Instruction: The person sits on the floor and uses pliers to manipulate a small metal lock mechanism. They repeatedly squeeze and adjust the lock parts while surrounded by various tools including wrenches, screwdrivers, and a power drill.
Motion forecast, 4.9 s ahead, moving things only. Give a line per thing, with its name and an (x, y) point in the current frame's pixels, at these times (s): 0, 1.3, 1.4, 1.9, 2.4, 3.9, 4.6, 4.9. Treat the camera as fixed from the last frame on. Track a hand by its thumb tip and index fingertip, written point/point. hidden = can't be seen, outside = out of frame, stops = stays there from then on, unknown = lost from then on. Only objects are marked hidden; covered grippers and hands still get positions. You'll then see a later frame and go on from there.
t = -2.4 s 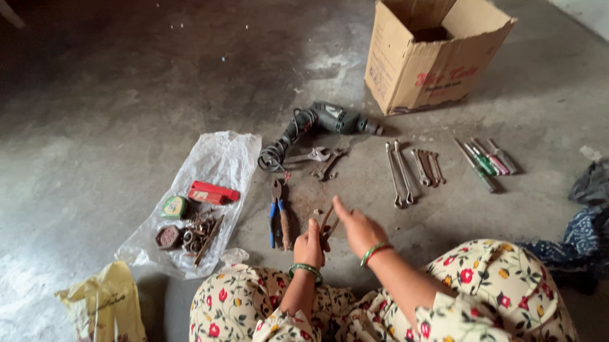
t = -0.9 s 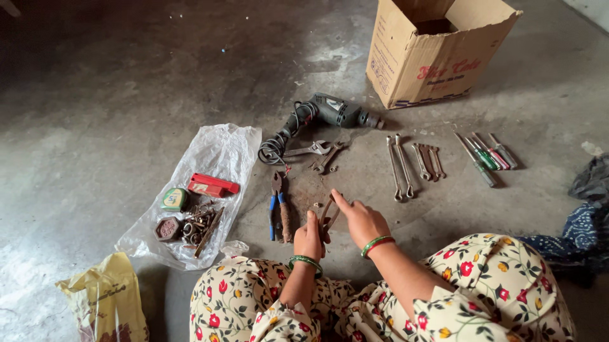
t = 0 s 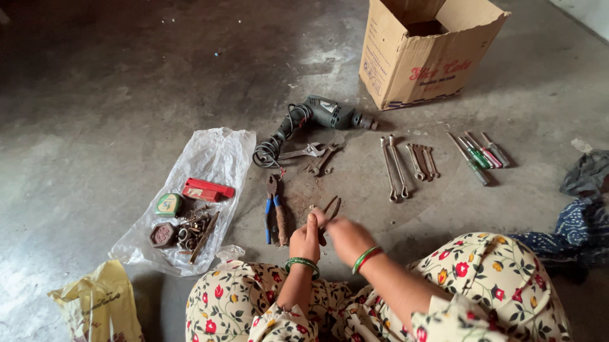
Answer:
rusty brown pliers: (324, 222) (302, 218) (307, 217) (324, 223) (316, 221) (313, 218) (330, 227) (323, 223)
small reddish-brown sandpaper piece: hidden (331, 193) (331, 192) hidden hidden hidden (323, 207) (324, 208)
left hand: (311, 213)/(324, 234) (302, 216)/(311, 215) (304, 214)/(314, 215) (311, 213)/(328, 229) (306, 216)/(317, 225) (299, 211)/(314, 221) (316, 220)/(325, 228) (309, 214)/(324, 220)
right hand: (321, 220)/(327, 220) (338, 208)/(338, 194) (337, 206)/(336, 186) (329, 214)/(332, 231) (325, 244)/(315, 231) (319, 234)/(317, 233) (337, 223)/(326, 205) (327, 210)/(326, 211)

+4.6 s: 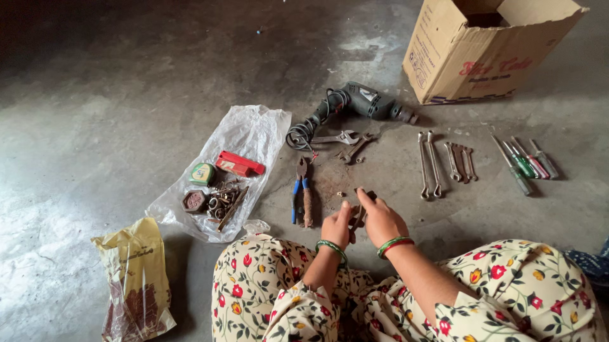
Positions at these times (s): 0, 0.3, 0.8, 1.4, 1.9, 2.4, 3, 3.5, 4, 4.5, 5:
rusty brown pliers: (360, 212) (354, 207) (362, 208) (354, 201) (364, 207) (355, 206) (354, 201) (361, 208) (364, 203) (362, 192) (382, 200)
small reddish-brown sandpaper piece: (358, 191) (358, 192) (359, 193) (361, 192) (362, 191) hidden hidden hidden hidden (353, 196) (401, 173)
left hand: (346, 203)/(354, 213) (341, 196)/(354, 204) (350, 202)/(359, 213) (345, 195)/(354, 203) (356, 208)/(361, 203) (341, 199)/(354, 210) (339, 197)/(350, 202) (344, 200)/(359, 209) (350, 195)/(363, 196) (351, 199)/(361, 192) (377, 216)/(373, 195)
right hand: (370, 208)/(360, 189) (361, 194)/(359, 195) (378, 212)/(362, 193) (368, 214)/(356, 203) (374, 207)/(366, 186) (362, 203)/(364, 209) (362, 201)/(366, 211) (377, 210)/(361, 190) (366, 220)/(359, 199) (372, 210)/(362, 193) (394, 179)/(393, 186)

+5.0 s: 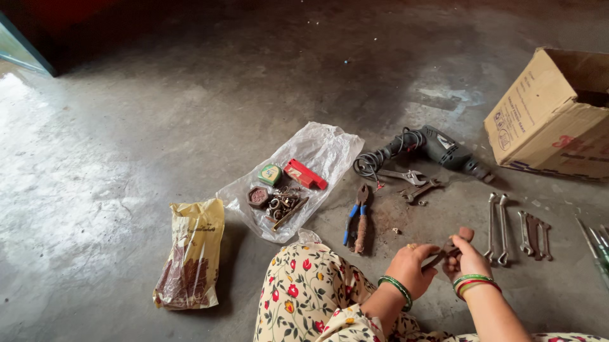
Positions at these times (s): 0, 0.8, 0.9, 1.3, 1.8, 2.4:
rusty brown pliers: (441, 256) (420, 247) (419, 246) (413, 241) stops
left hand: (436, 270)/(436, 248) (409, 239)/(417, 249) (403, 232)/(416, 251) (394, 227)/(409, 248) (401, 235)/(411, 255) (399, 233)/(409, 252)
right hand: (456, 238)/(453, 244) (420, 248)/(418, 264) (420, 251)/(411, 244) (415, 263)/(399, 242) (433, 260)/(424, 241) (415, 266)/(405, 253)

